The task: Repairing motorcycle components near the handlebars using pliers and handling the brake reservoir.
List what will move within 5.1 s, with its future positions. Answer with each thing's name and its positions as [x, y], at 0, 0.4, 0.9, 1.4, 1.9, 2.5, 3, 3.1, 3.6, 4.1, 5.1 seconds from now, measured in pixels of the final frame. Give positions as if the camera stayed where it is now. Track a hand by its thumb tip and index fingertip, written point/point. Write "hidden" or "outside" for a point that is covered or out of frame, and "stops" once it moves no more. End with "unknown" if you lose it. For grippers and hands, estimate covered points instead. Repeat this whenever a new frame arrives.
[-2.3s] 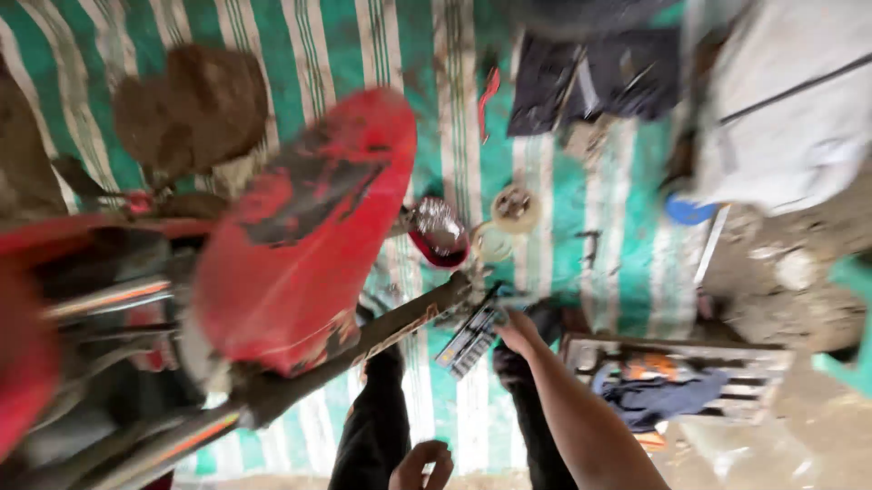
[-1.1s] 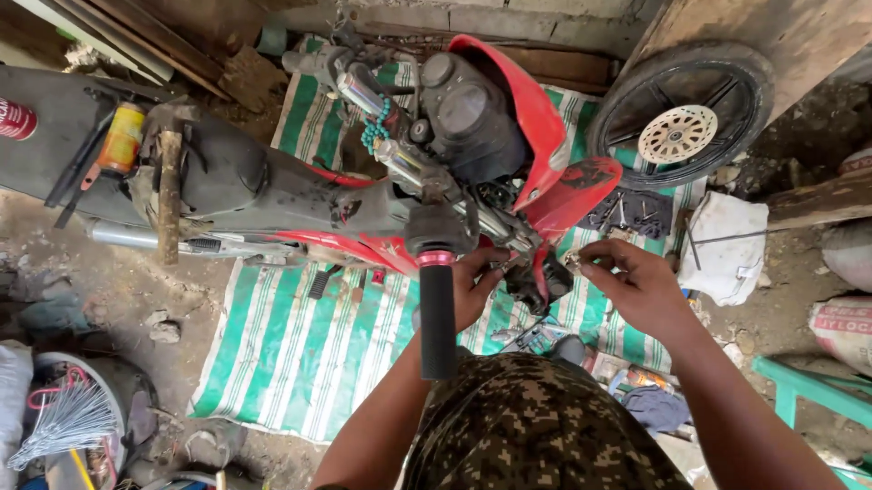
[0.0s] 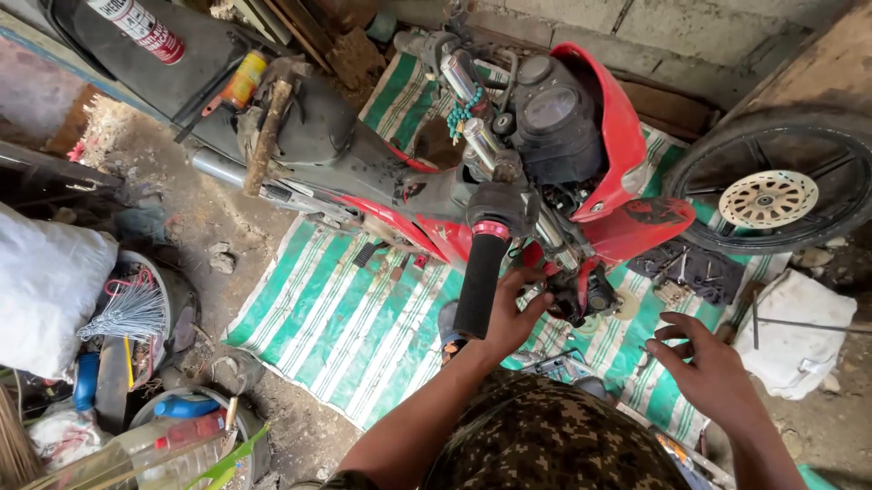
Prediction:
black-handled long-nose pliers: hidden hidden hidden hidden hidden [306, 111] [360, 158] [379, 203] [433, 366] [522, 443] [555, 337]
left hand: [550, 294]/[545, 281] [508, 293]/[507, 289] [418, 271]/[418, 267] [326, 324]/[319, 329] [280, 191]/[253, 177] [266, 156]/[256, 150] [266, 150]/[259, 144] [271, 152]/[264, 150] [268, 154]/[257, 152] [305, 186]/[279, 169] [564, 324]/[580, 270]
right hand: [653, 342]/[660, 317] [651, 349]/[663, 320] [725, 332]/[756, 321] unknown

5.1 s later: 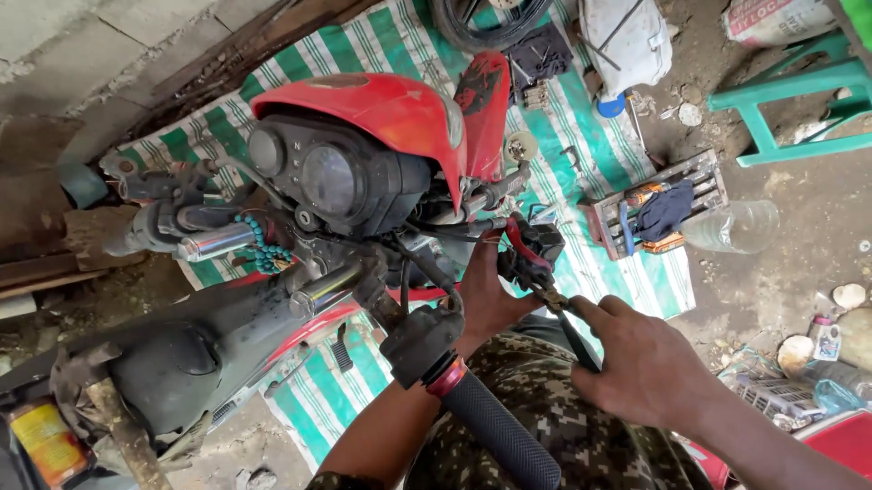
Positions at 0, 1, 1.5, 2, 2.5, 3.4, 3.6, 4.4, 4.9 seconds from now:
black-handled long-nose pliers: [565, 321] [558, 320] [563, 319] [565, 314] [554, 305] [562, 283] stops
left hand: [550, 288]/[506, 228] [564, 276]/[509, 222] [567, 274]/[507, 215] [566, 272]/[506, 216] [568, 271]/[522, 244] [546, 276]/[509, 226] [540, 278]/[509, 228] [548, 274]/[509, 220] [552, 270]/[512, 228]
right hand: [574, 369]/[573, 294] [567, 369]/[568, 297] [571, 369]/[570, 296] [578, 360]/[568, 287] [560, 350]/[559, 286] [579, 327]/[566, 284] [577, 318]/[557, 278] [583, 326]/[577, 301] [587, 328]/[567, 284]

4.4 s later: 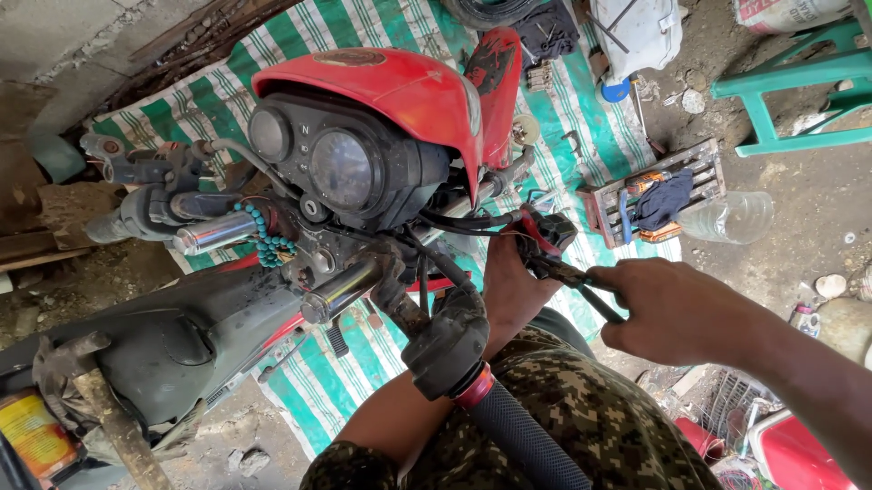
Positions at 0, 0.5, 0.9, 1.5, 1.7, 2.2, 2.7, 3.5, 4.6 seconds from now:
black-handled long-nose pliers: [583, 283] [583, 283] [580, 299] [606, 270] [654, 264] [702, 245] [727, 209] [743, 228] [716, 324]
black brake reservoir with red lever: [545, 241] [545, 240] [543, 239] [546, 242] [565, 243] [546, 233] [505, 196] [463, 135] [468, 134]
left hand: [564, 269]/[525, 212] [570, 266]/[528, 220] [574, 259]/[532, 238] [575, 267]/[542, 237] [588, 279]/[558, 219] [538, 253]/[537, 221] [473, 229]/[493, 176] [432, 206]/[434, 114] [404, 199]/[442, 93]
right hand: [607, 328]/[599, 301] [609, 329]/[586, 281] [596, 339]/[582, 282] [611, 323]/[605, 267] [653, 303]/[636, 255] [720, 270]/[682, 246] [753, 241]/[702, 209] [806, 258]/[704, 233] [812, 356]/[704, 338]

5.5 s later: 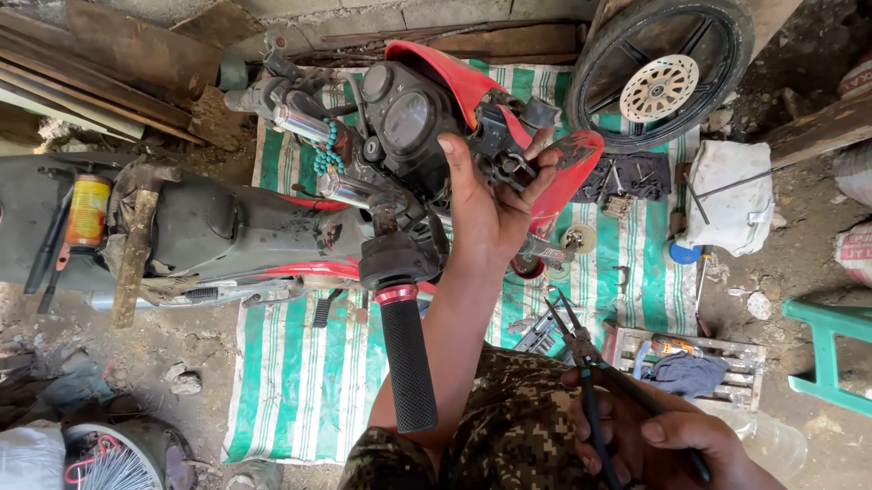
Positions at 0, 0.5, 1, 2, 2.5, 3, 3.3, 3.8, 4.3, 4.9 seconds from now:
black-handled long-nose pliers: [590, 370] [594, 362] [616, 363] [618, 369] [585, 296] [565, 264] [564, 262] [556, 247] [553, 243] [547, 234]
black brake reservoir with red lever: [508, 139] [510, 135] [519, 134] [509, 135] [514, 145] [520, 145] [521, 147] [526, 148] [528, 148] [521, 145]
left hand: [446, 151]/[516, 119] [445, 128]/[519, 113] [464, 129]/[508, 112] [449, 131]/[510, 111] [463, 138]/[528, 129] [471, 140]/[522, 123] [470, 141]/[517, 124] [475, 143]/[526, 134] [485, 138]/[527, 137] [482, 139]/[528, 157]
right hand: [641, 413]/[573, 376] [651, 417]/[574, 373] [680, 427]/[585, 373] [681, 428]/[591, 382] [641, 376]/[547, 312] [602, 323]/[536, 278] [602, 321]/[537, 279] [593, 301]/[534, 273] [593, 290]/[530, 266] [584, 282]/[523, 258]

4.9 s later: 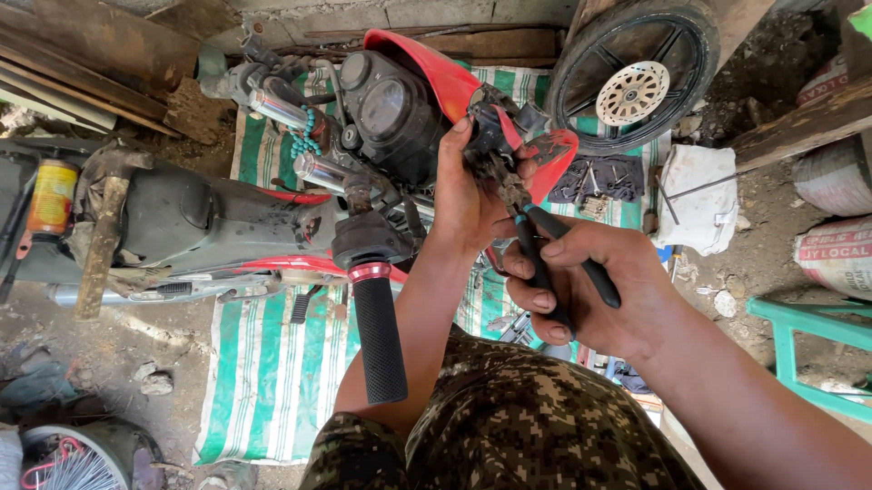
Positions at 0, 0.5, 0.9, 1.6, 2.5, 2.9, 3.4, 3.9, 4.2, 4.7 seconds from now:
black-handled long-nose pliers: [525, 214] [526, 214] [535, 212] [537, 242] [504, 46] [493, 24] [463, 27] [560, 233] [531, 327] [469, 299]
black brake reservoir with red lever: [501, 131] [503, 134] [510, 133] [475, 128] [467, 130] [470, 117] [450, 112] [397, 130] [388, 115] [390, 117]
left hand: [464, 124]/[508, 143] [461, 121]/[510, 134] [470, 120]/[513, 137] [425, 119]/[498, 121] [400, 138]/[479, 118] [570, 465]/[575, 428] [438, 157]/[454, 22] [406, 183]/[400, 95] [395, 169]/[404, 76] [387, 163]/[392, 66]
right hand: [559, 258]/[501, 237] [569, 245]/[504, 243] [567, 240]/[519, 238] [575, 283]/[516, 272] [485, 120]/[487, 78] [475, 95]/[476, 57] [454, 100]/[458, 60] [556, 309]/[563, 238] [544, 346]/[523, 325] [489, 349]/[484, 314]

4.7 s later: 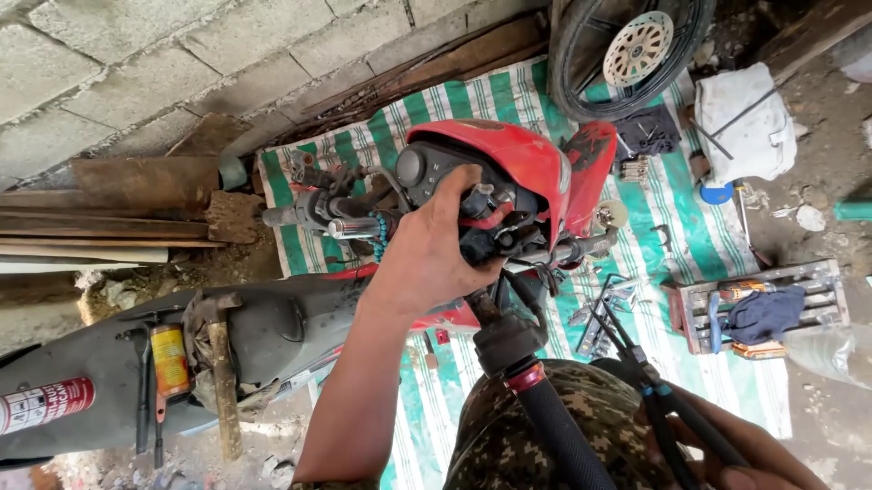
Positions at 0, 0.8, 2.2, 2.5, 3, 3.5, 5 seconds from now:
black-handled long-nose pliers: [654, 389] [656, 418] [609, 294] [600, 284] [607, 276] [614, 275] [604, 342]
black brake reservoir with red lever: [488, 220] [504, 201] [534, 209] [533, 208] [530, 207] [530, 210] [531, 235]
left hand: [495, 262]/[477, 177] [491, 244]/[520, 161] [512, 240]/[559, 175] [511, 240]/[560, 176] [513, 235]/[559, 179] [511, 242]/[561, 179] [511, 245]/[563, 189]
right hand: [728, 458]/[666, 392] outside/[636, 430] [753, 361]/[604, 307] [770, 349]/[593, 347] [806, 339]/[611, 348] [812, 327]/[598, 316] [630, 350]/[629, 330]

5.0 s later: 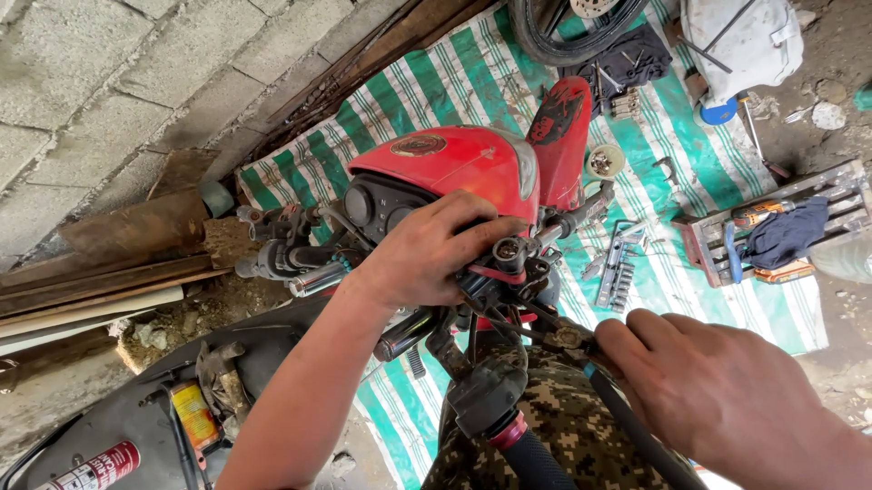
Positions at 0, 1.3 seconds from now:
black-handled long-nose pliers: [593, 365] [594, 332]
left hand: [479, 277]/[517, 220] [510, 273]/[516, 215]
right hand: [620, 371]/[617, 349] [582, 338]/[597, 349]

